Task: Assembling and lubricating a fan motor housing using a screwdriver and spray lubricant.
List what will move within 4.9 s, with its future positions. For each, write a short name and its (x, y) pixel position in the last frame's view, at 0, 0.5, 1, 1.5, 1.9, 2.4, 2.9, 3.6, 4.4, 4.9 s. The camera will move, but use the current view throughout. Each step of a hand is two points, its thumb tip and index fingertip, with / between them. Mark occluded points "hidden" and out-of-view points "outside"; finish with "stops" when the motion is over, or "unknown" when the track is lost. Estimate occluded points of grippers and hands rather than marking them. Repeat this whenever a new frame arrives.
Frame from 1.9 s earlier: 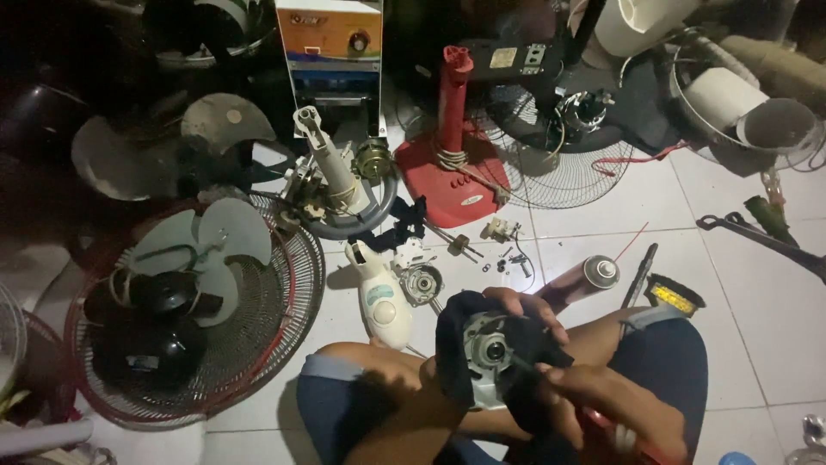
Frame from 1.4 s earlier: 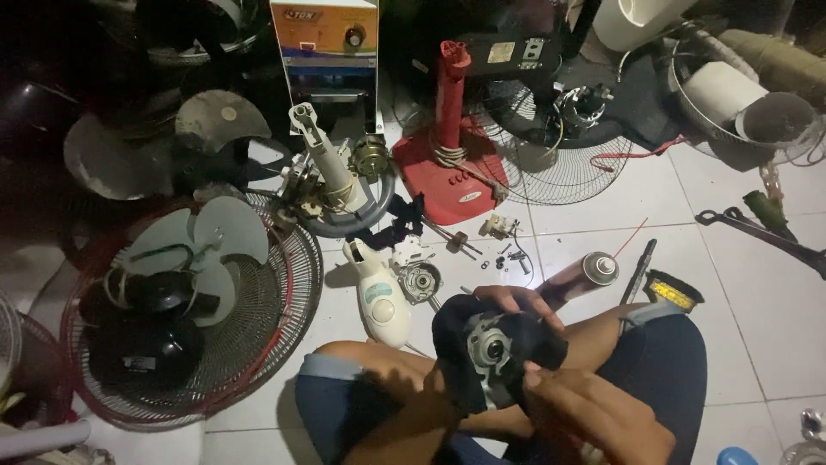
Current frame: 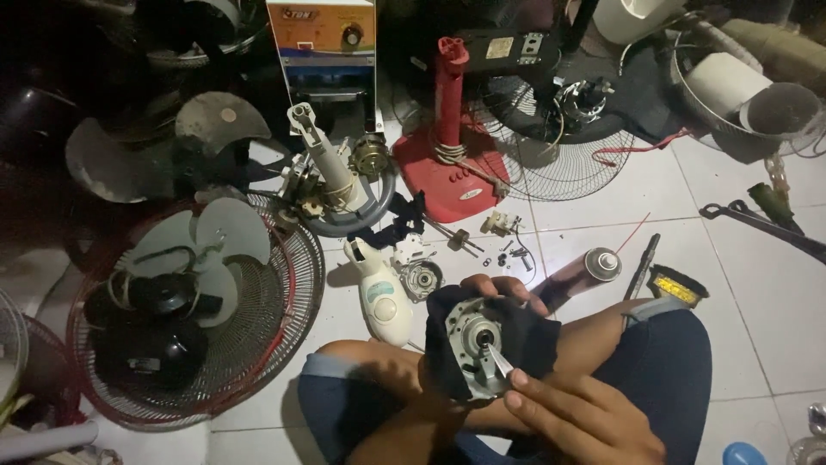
silver metal motor housing cover: (485, 345) (495, 345) (501, 348) (512, 347) (512, 351) (516, 351) (517, 351) (523, 336) (516, 346) (513, 347)
dark cloth rag: (445, 325) (453, 324) (463, 324) (480, 319) (485, 318) (486, 317) (486, 317) (486, 308) (486, 313) (481, 314)
red-handled scraping knife: (506, 368) (613, 438) (620, 432) (636, 402) (648, 355) (650, 334) (659, 344) (603, 453) (655, 342) (654, 364)
left hand: (461, 359)/(488, 290) (466, 321)/(515, 291) (486, 339)/(537, 300) (479, 319)/(549, 304) (481, 312)/(544, 305) (484, 312)/(549, 309) (490, 346)/(537, 313) (477, 311)/(552, 299) (488, 327)/(554, 310) (468, 308)/(546, 309)
right hand: (526, 423)/(510, 396) (543, 400)/(530, 371) (551, 403)/(529, 379) (555, 378)/(537, 359) (564, 364)/(552, 346) (563, 349)/(557, 333) (569, 353)/(567, 337) (548, 397)/(529, 365) (567, 352)/(567, 338) (562, 361)/(558, 341)

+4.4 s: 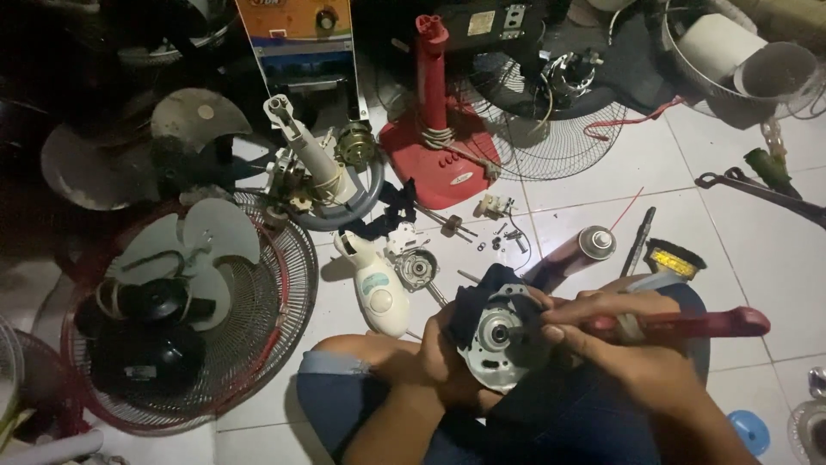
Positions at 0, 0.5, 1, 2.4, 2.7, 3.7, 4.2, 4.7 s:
red-handled scraping knife: hidden hidden (636, 378) (707, 348) (691, 348) (704, 335) (715, 344) (695, 372)
left hand: (472, 320)/(540, 299) (454, 300)/(533, 297) (462, 292)/(538, 300) (478, 322)/(539, 309) (542, 352)/(505, 295) (472, 346)/(470, 312) (524, 297)/(544, 316) (475, 310)/(546, 302)
right hand: (554, 341)/(554, 327) (549, 351)/(544, 331) (544, 368)/(534, 357) (561, 365)/(561, 349) (540, 359)/(542, 341) (550, 361)/(542, 338) (551, 362)/(551, 347) (544, 370)/(544, 361)

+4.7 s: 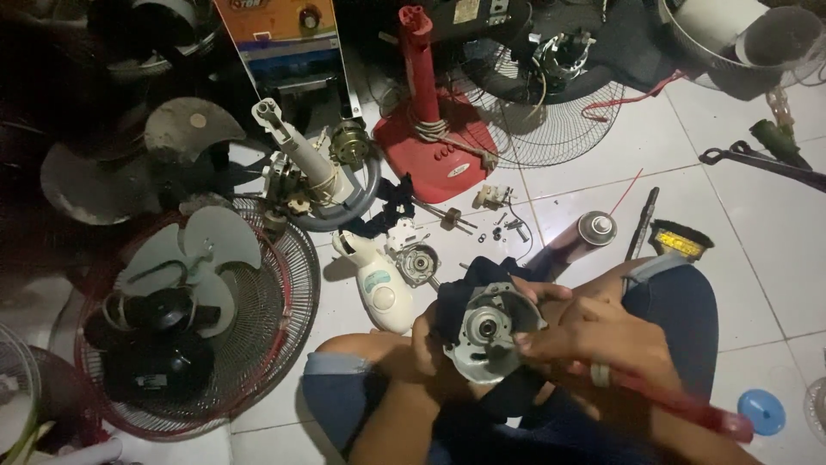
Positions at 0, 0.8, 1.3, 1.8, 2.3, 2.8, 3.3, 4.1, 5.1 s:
silver metal motor housing cover: (492, 333) (500, 326) (500, 323) (417, 248) (418, 250) (418, 270) (424, 277) (428, 289) (457, 298)
dark cloth rag: (456, 298) (457, 301) (456, 301) (383, 258) (385, 258) (383, 265) (385, 272) (393, 285) (424, 285)
red-handled scraping knife: (622, 381) (628, 375) (641, 359) (488, 290) (453, 298) (450, 327) (450, 327) (450, 327) hidden
screwdriver with red, black and white handle: hidden hidden hidden hidden hidden (498, 273) (579, 305) (500, 321) (520, 298)
left hand: (462, 306)/(532, 294) (472, 339)/(516, 280) (463, 371)/(513, 276) (396, 257)/(448, 226) (392, 273)/(442, 232) (385, 292)/(432, 232) (384, 306)/(426, 229) (393, 318)/(431, 251) (414, 316)/(463, 262)
right hand: (530, 364)/(528, 355) (531, 341)/(534, 333) (536, 338)/(538, 321) (494, 297)/(493, 286) (473, 294)/(475, 290) (510, 294)/(512, 280) (580, 332)/(590, 293) (519, 357)/(513, 321) (518, 315)/(523, 282)

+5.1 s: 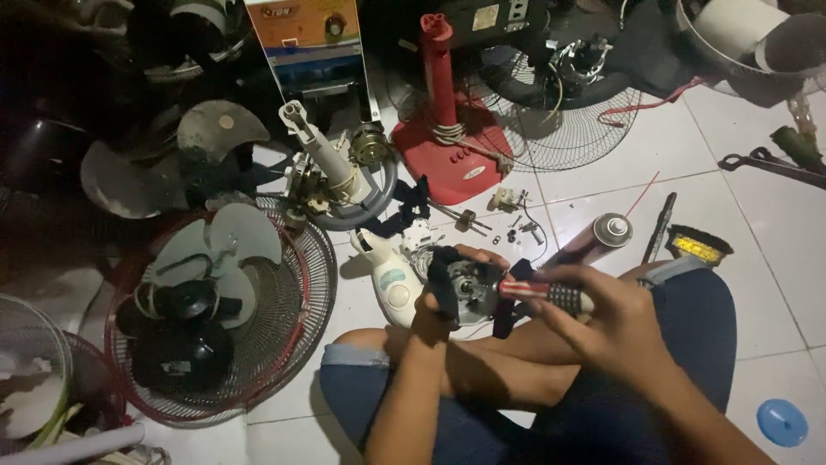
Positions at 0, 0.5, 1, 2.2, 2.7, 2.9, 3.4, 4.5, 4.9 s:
silver metal motor housing cover: (474, 289) (472, 271) (465, 277) (453, 275) (495, 283) (470, 275) (504, 291) (491, 283) (474, 281)
dark cloth rag: (441, 276) (442, 263) (435, 266) (424, 266) (473, 266) (442, 262) (478, 274) (465, 269) (446, 261)
screwdriver with red, black and white handle: (536, 292) (474, 316) (497, 320) (488, 315) (519, 289) (476, 325) (541, 277) (486, 316) (526, 300)
left hand: (432, 306)/(480, 255) (443, 277)/(476, 238) (422, 282)/(466, 243) (421, 278)/(454, 240) (477, 282)/(498, 260) (438, 277)/(473, 241) (474, 293)/(507, 264) (466, 280)/(492, 255) (439, 279)/(478, 246)
right hand: (534, 307)/(540, 274) (484, 356)/(472, 322) (515, 374)/(507, 348) (506, 368)/(500, 342) (507, 297)/(509, 271) (480, 377)/(474, 345) (554, 278)/(536, 259) (473, 370)/(469, 368) (546, 306)/(540, 279)

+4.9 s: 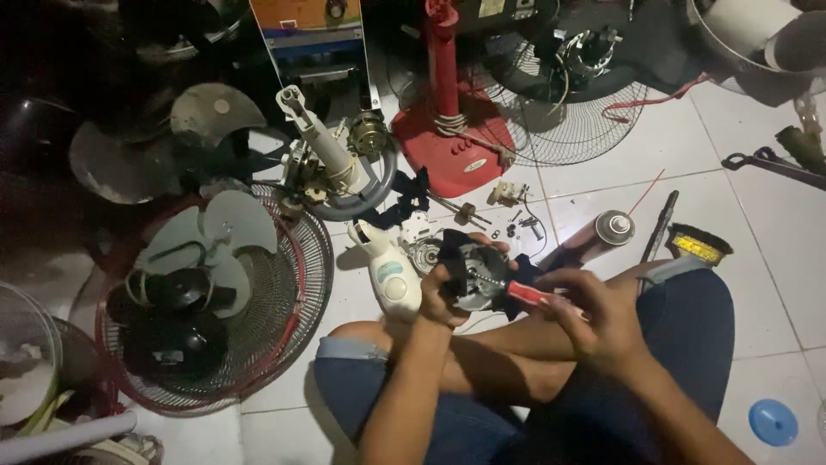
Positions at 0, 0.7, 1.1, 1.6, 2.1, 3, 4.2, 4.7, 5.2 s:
silver metal motor housing cover: (479, 276) (460, 256) (466, 260) (488, 278) (509, 255) (486, 272) (455, 275) (463, 278) (462, 277)
dark cloth rag: (450, 256) (430, 252) (436, 253) (459, 250) (463, 259) (440, 266) (417, 269) stops
screwdriver with red, black and white handle: (532, 297) (535, 269) (527, 280) (518, 294) (518, 294) hidden (518, 264) (549, 304) (529, 310)
left hand: (443, 274)/(483, 241) (413, 256)/(451, 220) (428, 245)/(460, 220) (461, 255)/(476, 235) (445, 238)/(484, 216) (426, 244)/(481, 210) (413, 246)/(447, 212) (427, 252)/(458, 214) (426, 258)/(460, 216)
right hand: (552, 303)/(546, 277) (540, 281)/(543, 267) (526, 293)/(525, 284) (488, 296)/(495, 272) (536, 264)/(537, 272) (513, 281)/(519, 277) (539, 288)/(542, 275) (577, 330)/(573, 297) (555, 347)/(545, 309)

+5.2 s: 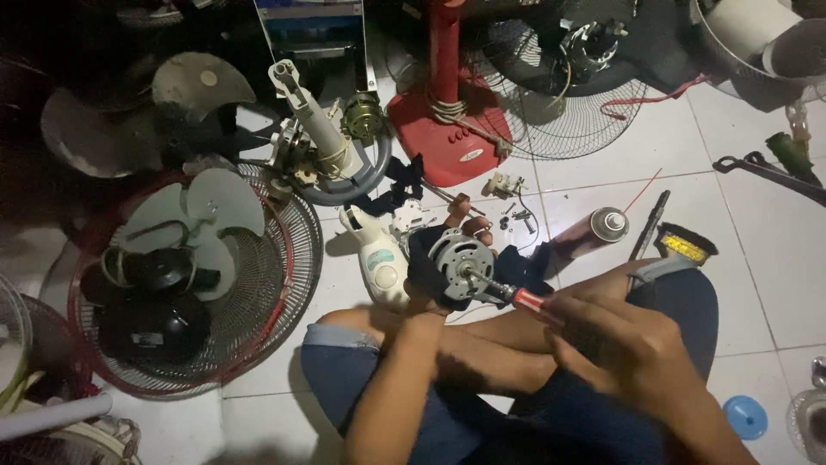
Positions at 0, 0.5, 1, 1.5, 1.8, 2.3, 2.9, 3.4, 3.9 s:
screwdriver with red, black and white handle: (534, 305) (522, 311) (500, 321) (505, 326) (509, 326) (515, 322) (519, 320) (522, 320) (584, 279)
left hand: (428, 247)/(464, 204) (418, 264)/(469, 221) (425, 267)/(460, 217) (422, 262)/(464, 221) (434, 253)/(473, 228) (424, 261)/(469, 225) (432, 248)/(468, 227) (426, 262)/(469, 222) (427, 248)/(453, 207)
right hand: (557, 343)/(550, 305) (543, 355)/(534, 313) (506, 373)/(502, 328) (513, 387)/(502, 343) (515, 382)/(504, 342) (526, 377)/(511, 332) (531, 370)/(519, 328) (536, 370)/(521, 325) (583, 314)/(592, 273)

